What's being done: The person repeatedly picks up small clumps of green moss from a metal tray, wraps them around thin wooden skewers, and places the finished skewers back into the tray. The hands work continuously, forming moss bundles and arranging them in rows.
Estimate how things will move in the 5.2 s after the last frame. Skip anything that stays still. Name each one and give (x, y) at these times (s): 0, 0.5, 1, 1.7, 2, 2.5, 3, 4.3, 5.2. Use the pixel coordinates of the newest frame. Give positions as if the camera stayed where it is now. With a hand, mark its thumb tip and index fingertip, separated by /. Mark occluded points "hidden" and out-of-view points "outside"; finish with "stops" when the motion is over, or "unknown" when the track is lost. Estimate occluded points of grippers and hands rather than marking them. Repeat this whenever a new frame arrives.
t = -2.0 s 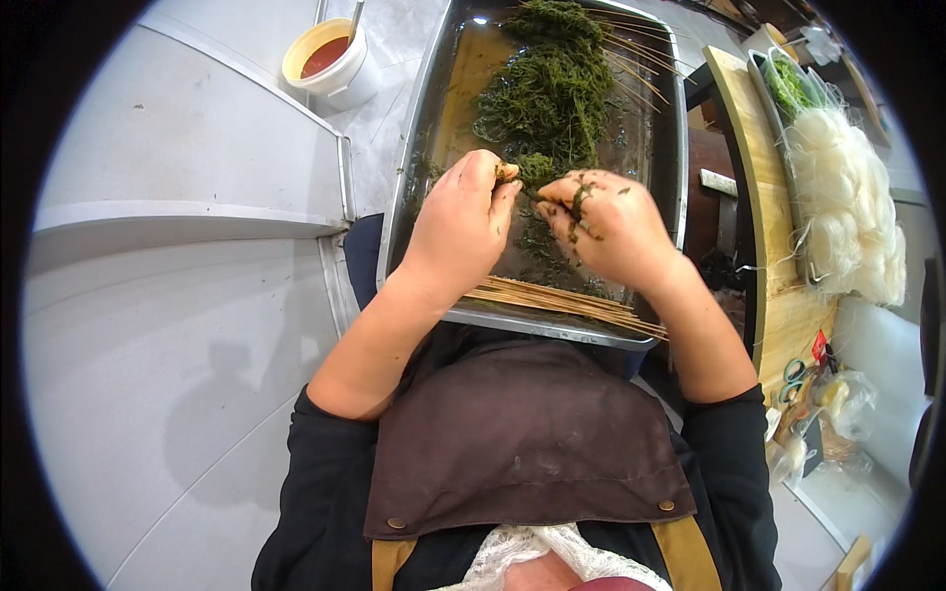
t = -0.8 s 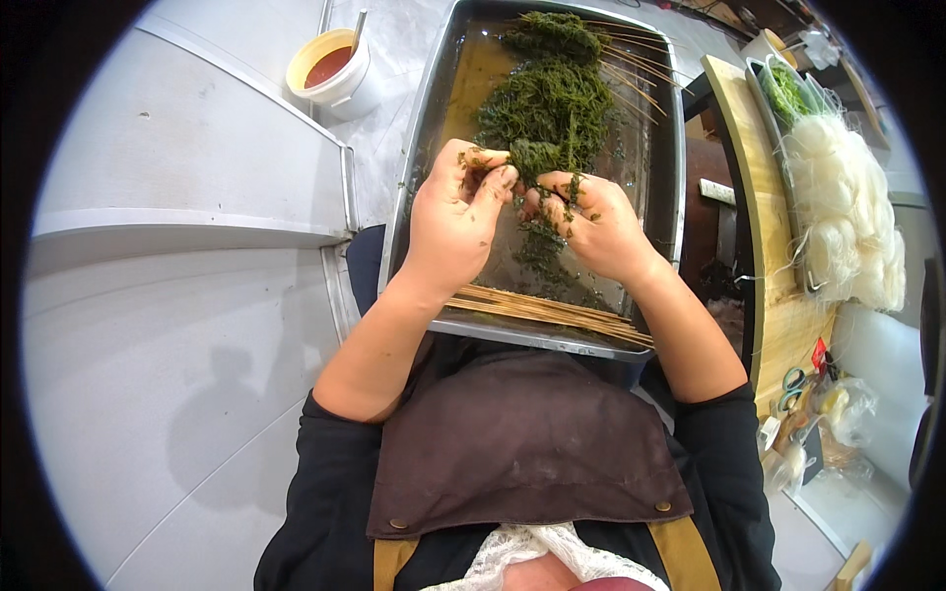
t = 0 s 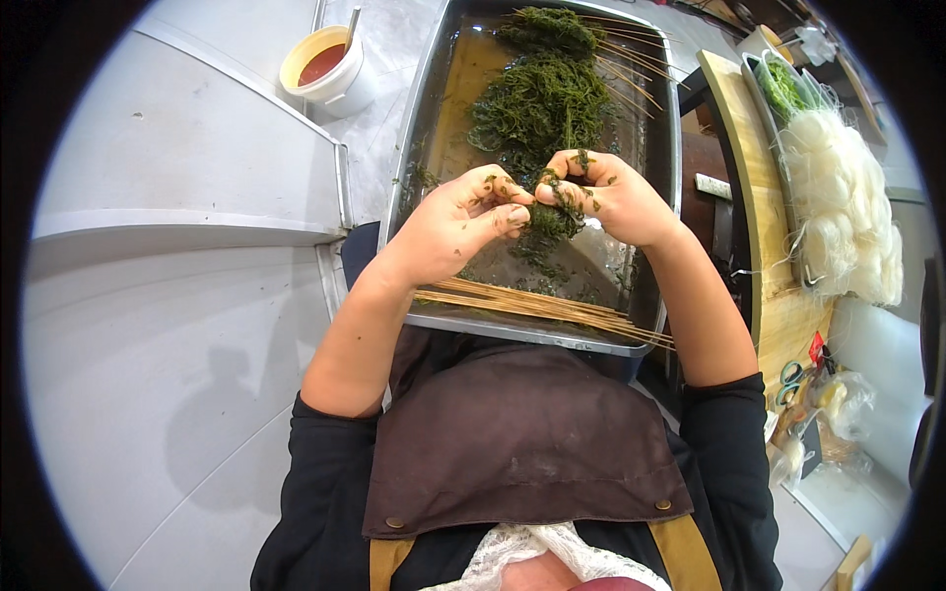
small green moss bundle: (553, 219) (549, 200) (525, 160) (546, 190) (536, 189) (477, 183) (456, 176) (476, 182) (468, 165)
thin wooden skewer: hidden hidden hidden hidden hidden hidden (540, 282) (527, 217) (527, 212)
left hand: (519, 213)/(523, 205) (510, 203)/(523, 176) (498, 192)/(490, 163) (529, 204)/(528, 193) (529, 209)/(525, 189) (454, 188)/(463, 160) (438, 185)/(448, 154) (483, 201)/(474, 164) (455, 168)/(468, 151)
right hand: (545, 189)/(547, 191) (548, 181)/(543, 180) (580, 223)/(584, 205) (560, 206)/(566, 191) (560, 200)/(561, 193) (554, 308)/(556, 300) (571, 292)/(570, 285) (543, 236)/(538, 228) (532, 231)/(532, 233)

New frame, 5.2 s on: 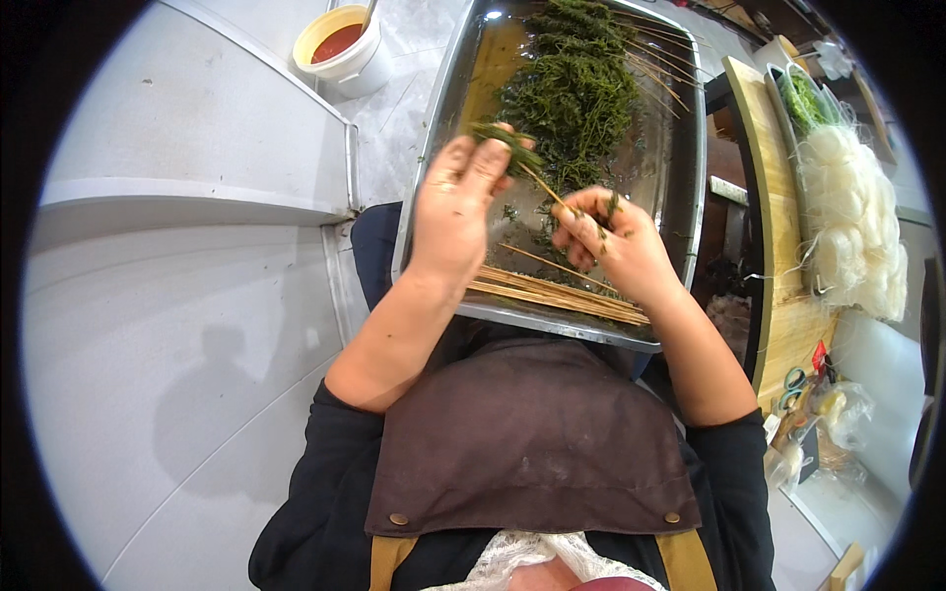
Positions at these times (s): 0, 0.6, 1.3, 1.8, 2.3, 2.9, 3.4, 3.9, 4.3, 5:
small green moss bundle: (507, 146) (574, 280) (571, 284) stops
thin wooden skewer: (559, 199) (608, 308) (615, 313) stops
small green moss bundle: hidden hidden (608, 115) (635, 74) (675, 14) (660, 81) (637, 91) (587, 114) (562, 129) (577, 168)
left hand: (491, 148)/(504, 132) (565, 261)/(563, 246) (562, 289)/(557, 277) (561, 289)/(556, 275) (543, 226)/(534, 210) (580, 128)/(571, 112) (617, 97)/(628, 50) (576, 114)/(594, 106) (542, 105)/(563, 99) (569, 185)/(572, 155)
right hand: (563, 220)/(561, 222) (606, 266)/(616, 264) (627, 94)/(630, 92) unknown

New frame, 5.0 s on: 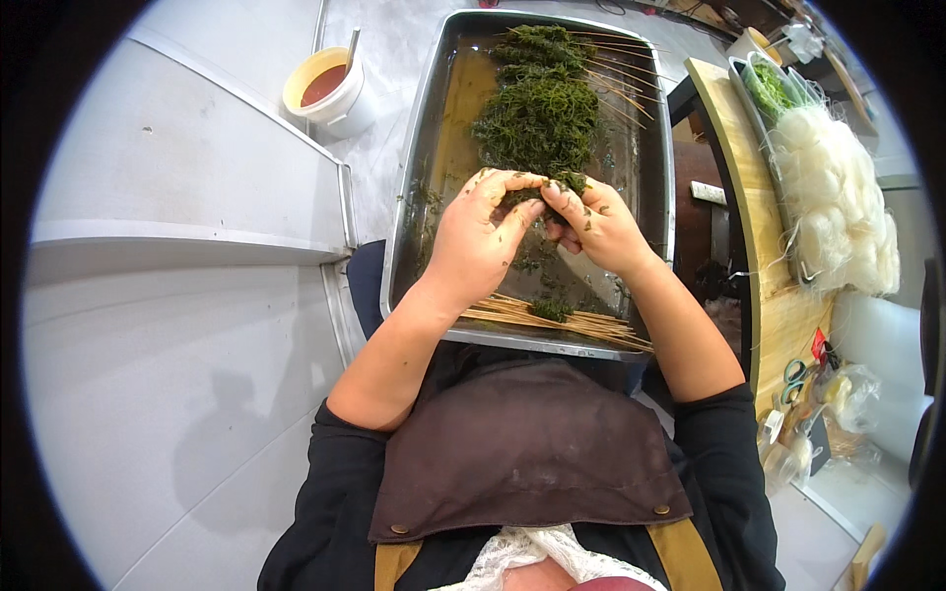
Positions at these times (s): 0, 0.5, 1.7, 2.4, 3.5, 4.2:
small green moss bundle: (540, 192) (548, 209) (556, 204) (563, 229) (538, 192) (528, 206)
left hand: (532, 209)/(534, 180) (527, 203)/(528, 192) (522, 208)/(531, 200) (526, 223)/(536, 216) (511, 203)/(505, 198) (512, 216)/(509, 208)
right hand: (548, 187)/(547, 199) (560, 194)/(547, 187) (550, 219)/(536, 211) (554, 212)/(539, 205) (544, 227)/(541, 217) (551, 220)/(548, 208)

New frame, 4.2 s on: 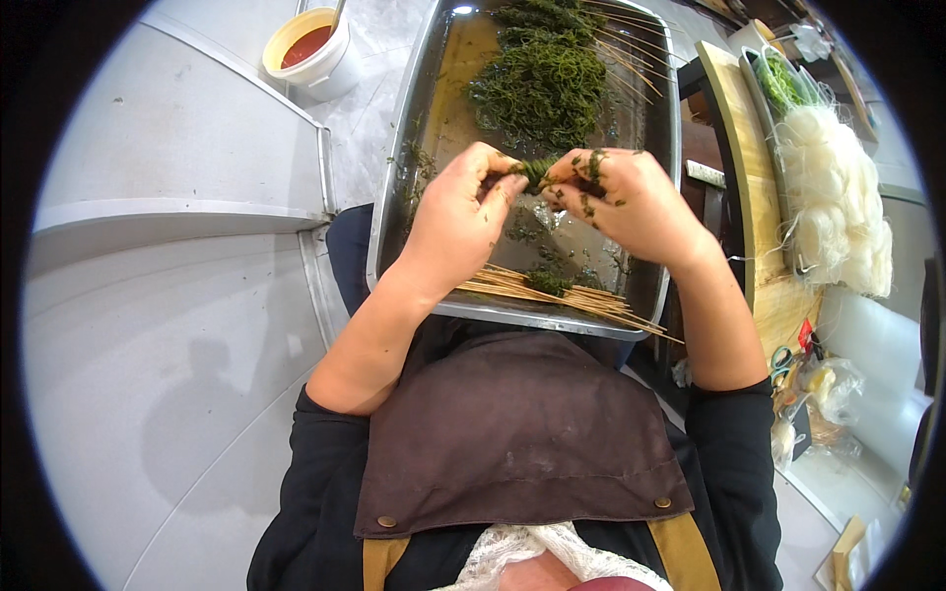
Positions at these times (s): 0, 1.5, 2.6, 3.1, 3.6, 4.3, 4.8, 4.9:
small green moss bundle: (548, 281) (548, 281) (555, 278) (572, 241) (583, 245) (583, 243) (570, 227) (566, 225)
thin wooden skewer: (594, 301) (594, 301) (584, 287) (555, 222) (562, 224) (563, 222) (552, 209) (549, 207)
small green moss bundle: (535, 174) (553, 166) (492, 163) (474, 143) stops
left hand: (516, 184)/(513, 175) (537, 189)/(524, 175) (472, 171)/(477, 162) (459, 161)/(461, 149) (466, 158)/(468, 149) (469, 159)/(472, 144) (477, 158)/(484, 150) (467, 151)/(482, 146)
right hand: (560, 191)/(556, 177) (571, 171)/(567, 148) (590, 281)/(595, 280) (592, 268)/(599, 269) (601, 267)/(611, 275) (600, 263)/(610, 273) (585, 245)/(594, 258) (581, 242)/(589, 255)

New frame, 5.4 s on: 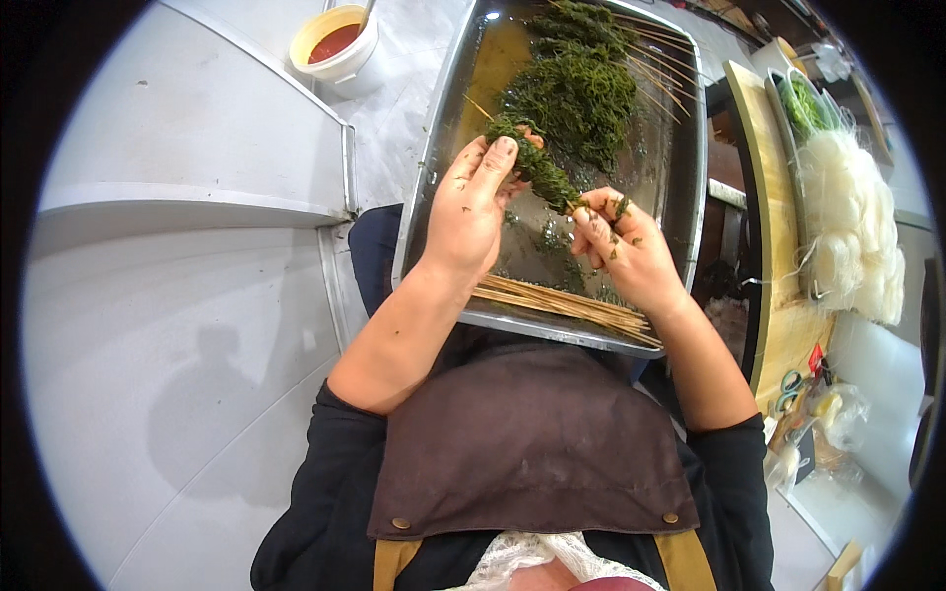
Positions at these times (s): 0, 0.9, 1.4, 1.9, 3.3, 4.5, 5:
small green moss bundle: (553, 186) (606, 24) stops
thin wooden skewer: (571, 204) (631, 31) (637, 41) stops
small green moss bundle: (513, 143) (571, 9) stops
large heap of loose green moss: (572, 103) (572, 103) (571, 106) (567, 149) (567, 160) (616, 184) (616, 184)
long stringy clump of green moss: hidden hidden hidden hidden (628, 202) (716, 21) (645, 130)
left hand: (501, 140)/(525, 133) (552, 193)/(545, 179) (542, 70)/(525, 59) (530, 111)/(525, 98) (547, 60)/(529, 39) (523, 149)/(521, 136) (579, 126)/(576, 111)
right hand: (575, 217)/(572, 217) (657, 45)/(652, 35) (582, 77)/(620, 82) (606, 121)/(615, 121) (642, 205)/(644, 203) unknown

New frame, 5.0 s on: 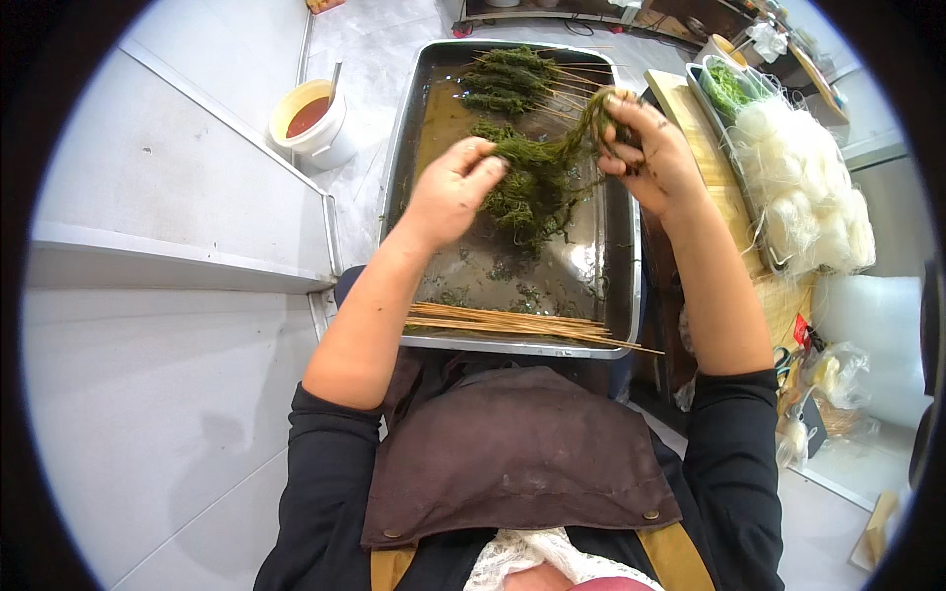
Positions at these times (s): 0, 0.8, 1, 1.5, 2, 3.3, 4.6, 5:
long stringy clump of green moss: (554, 151) (521, 128) (535, 120) (488, 178) (479, 129) (515, 159) (533, 101) (537, 233)
left hand: (498, 162)/(499, 150) (474, 73)/(490, 65) (472, 61)/(490, 57) (453, 114)/(461, 117) (460, 95)/(479, 95) (430, 198)/(418, 186) (525, 182)/(524, 153) (479, 279)/(480, 258)
right hand: (608, 113)/(601, 113) (535, 188)/(536, 177) (566, 176)/(572, 156) (565, 212)/(566, 206) (479, 173)/(489, 163) (621, 122)/(608, 122) (588, 54)/(565, 54) (580, 243)/(586, 231)

